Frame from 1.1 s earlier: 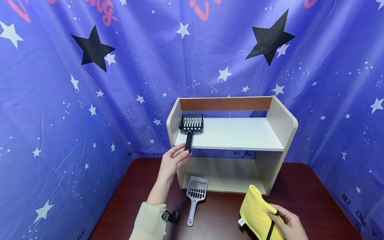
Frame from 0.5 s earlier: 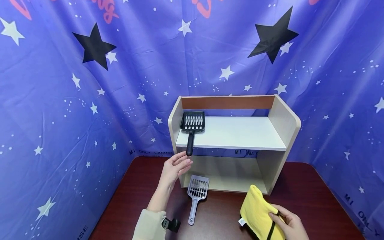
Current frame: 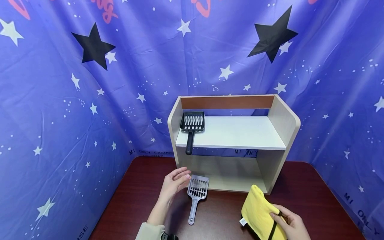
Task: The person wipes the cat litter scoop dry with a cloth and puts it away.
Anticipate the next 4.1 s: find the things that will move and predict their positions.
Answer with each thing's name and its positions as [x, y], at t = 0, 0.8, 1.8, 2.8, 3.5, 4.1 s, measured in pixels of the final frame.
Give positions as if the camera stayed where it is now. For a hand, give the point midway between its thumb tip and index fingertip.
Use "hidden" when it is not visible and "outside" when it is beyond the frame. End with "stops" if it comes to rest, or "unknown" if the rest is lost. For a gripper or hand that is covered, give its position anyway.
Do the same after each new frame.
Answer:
light gray cat litter scoop: [197, 193] [197, 193] [196, 191] [195, 193] [206, 197] [212, 204]
yellow cloth with black trim: [262, 215] [261, 215] [259, 216] [256, 216] [249, 217] [241, 217]
left hand: [190, 173] [190, 199] [194, 210] [192, 208] [197, 210] [206, 217]
right hand: [272, 212] [271, 213] [269, 212] [265, 210] [255, 211] [245, 200]

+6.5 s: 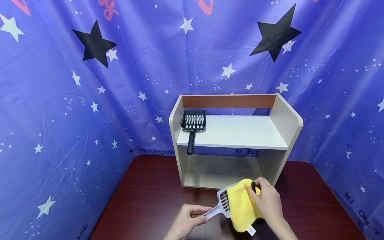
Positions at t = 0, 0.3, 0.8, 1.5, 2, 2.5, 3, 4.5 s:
light gray cat litter scoop: [224, 204] [221, 198] [214, 194] [220, 199] [222, 205] [220, 205] [218, 201] [217, 193]
yellow cloth with black trim: [243, 205] [256, 201] [264, 193] [246, 184] [232, 190] [227, 192] [235, 191] [246, 196]
left hand: [213, 216] [207, 209] [197, 203] [199, 203] [200, 202] [199, 200] [196, 197] [194, 194]
right hand: [254, 188] [269, 188] [277, 184] [254, 177] [236, 191] [235, 195] [238, 193] [252, 188]

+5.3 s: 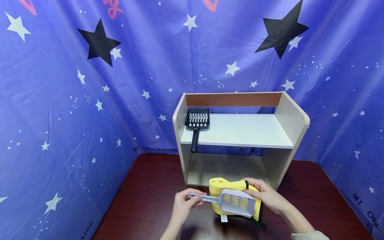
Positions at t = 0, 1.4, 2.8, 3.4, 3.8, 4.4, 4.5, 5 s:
light gray cat litter scoop: [229, 201] [226, 198] [213, 187] [220, 184] [222, 185] stops
yellow cloth with black trim: [237, 195] [246, 199] [253, 199] [249, 195] [251, 191] [251, 188] [250, 188] [246, 190]
left hand: [205, 196] [203, 194] [193, 192] [202, 197] [208, 201] [218, 208] stops
right hand: [243, 191] [252, 193] [262, 190] [258, 188] [260, 185] [259, 185] [259, 185] [254, 187]

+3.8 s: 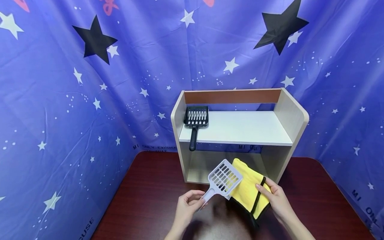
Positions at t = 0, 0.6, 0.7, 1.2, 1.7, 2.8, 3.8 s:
yellow cloth with black trim: [250, 189] [250, 186] [249, 186] [245, 187] [243, 192] [235, 203] [230, 208]
left hand: [207, 199] [216, 206] [217, 208] [219, 208] [219, 207] [216, 203] [218, 202]
right hand: [258, 182] [258, 183] [257, 183] [253, 185] [250, 189] [241, 198] [232, 201]

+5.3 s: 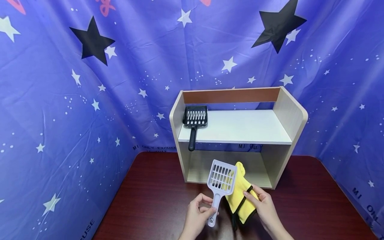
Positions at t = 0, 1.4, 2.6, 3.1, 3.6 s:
light gray cat litter scoop: [220, 184] [217, 178] [219, 146] [218, 128] [222, 126]
yellow cloth with black trim: [241, 194] [232, 210] [250, 212] stops
left hand: [218, 208] [218, 200] [219, 167] [219, 144] [224, 138]
right hand: [246, 190] [236, 204] [262, 211] [264, 212] [266, 215]

